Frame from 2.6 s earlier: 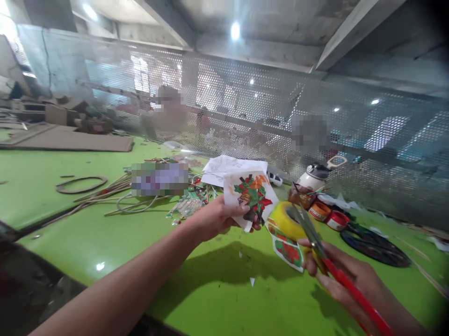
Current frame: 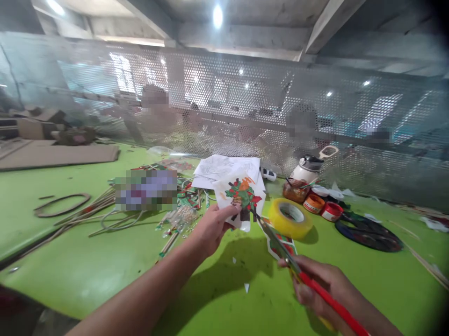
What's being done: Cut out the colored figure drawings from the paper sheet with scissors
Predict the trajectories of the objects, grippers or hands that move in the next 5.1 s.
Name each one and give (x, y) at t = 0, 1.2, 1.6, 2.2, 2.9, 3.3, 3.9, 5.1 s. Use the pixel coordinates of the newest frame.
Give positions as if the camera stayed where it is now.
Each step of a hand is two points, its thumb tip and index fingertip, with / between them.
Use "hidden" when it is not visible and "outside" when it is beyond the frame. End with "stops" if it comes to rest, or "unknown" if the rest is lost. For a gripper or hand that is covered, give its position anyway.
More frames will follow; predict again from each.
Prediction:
paper with colored figure drawing: (241, 197) (252, 213) (252, 214) (257, 219) (257, 221) (256, 220) (256, 220) (258, 223)
red and yellow handled scissors: (298, 272) (312, 277) (308, 271) (306, 272) (303, 273) stops
left hand: (242, 208)/(241, 207) (252, 225)/(250, 226) (252, 227)/(251, 227) (254, 234)/(253, 232) stops
right hand: (292, 283)/(279, 270) (311, 297)/(299, 284) (307, 293)/(294, 272) unknown

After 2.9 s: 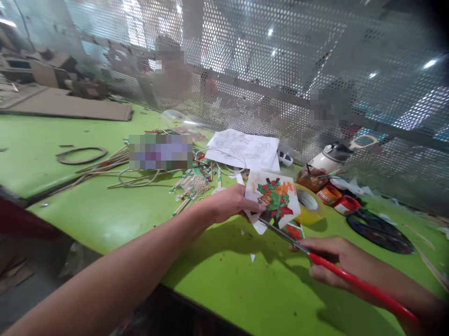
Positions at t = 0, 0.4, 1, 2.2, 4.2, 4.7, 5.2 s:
paper with colored figure drawing: (272, 200) (271, 198) (271, 199) (273, 202) (273, 177) (258, 166) (253, 168)
red and yellow handled scissors: (309, 255) (307, 254) (308, 254) (309, 256) (312, 247) (307, 241) (298, 241)
left hand: (268, 212)/(265, 209) (268, 212)/(265, 209) (268, 212)/(265, 210) (267, 214)/(264, 211) (270, 199)/(265, 201) (263, 186)/(259, 183) (265, 184)/(260, 181)
right hand: (307, 270)/(294, 248) (302, 271)/(292, 253) (302, 271)/(293, 248) (303, 275)/(293, 252) (308, 256)/(289, 237) (303, 251)/(291, 234) (287, 247)/(280, 230)

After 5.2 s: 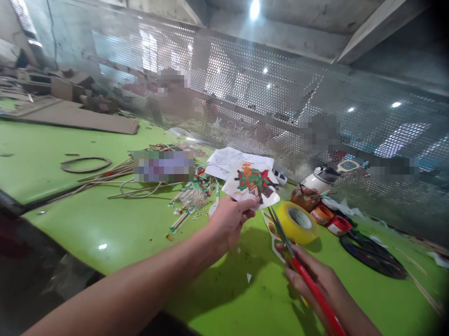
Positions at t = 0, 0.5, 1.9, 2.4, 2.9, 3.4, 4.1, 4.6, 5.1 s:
red and yellow handled scissors: (295, 260) (283, 253) stops
left hand: (263, 199)/(259, 196) (264, 200)/(260, 193) (266, 208)/(266, 203) (266, 209)/(265, 206) (265, 209)/(264, 209) (266, 210)/(263, 209) (266, 211)/(263, 207) (266, 209)/(264, 206) (267, 210)/(266, 201)
right hand: (284, 267)/(277, 248) (272, 254)/(267, 247) (274, 257)/(265, 249) stops

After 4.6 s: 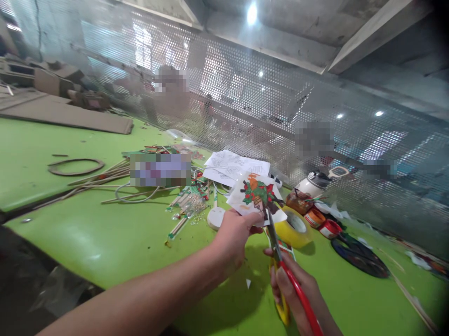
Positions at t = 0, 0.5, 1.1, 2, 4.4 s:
red and yellow handled scissors: (281, 261) (281, 262) (281, 262) (281, 263) (291, 269)
right hand: (275, 265)/(264, 255) (273, 265)/(265, 255) (273, 266)/(265, 258) (274, 266)/(264, 258) (279, 281)/(272, 261)

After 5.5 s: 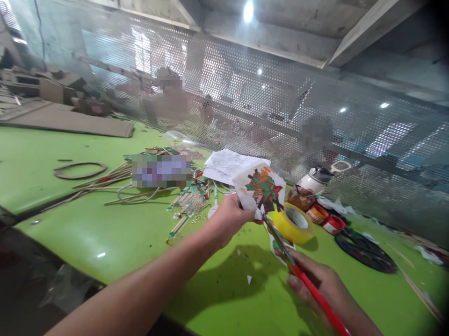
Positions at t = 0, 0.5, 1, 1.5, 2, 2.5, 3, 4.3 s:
paper with colored figure drawing: (261, 189) (259, 189) (250, 184) (257, 195) (259, 197) stops
red and yellow handled scissors: (294, 266) (293, 264) (291, 262) (286, 262) stops
left hand: (271, 219)/(267, 211) (267, 215)/(264, 208) (260, 208)/(255, 200) (267, 219)/(264, 210) stops

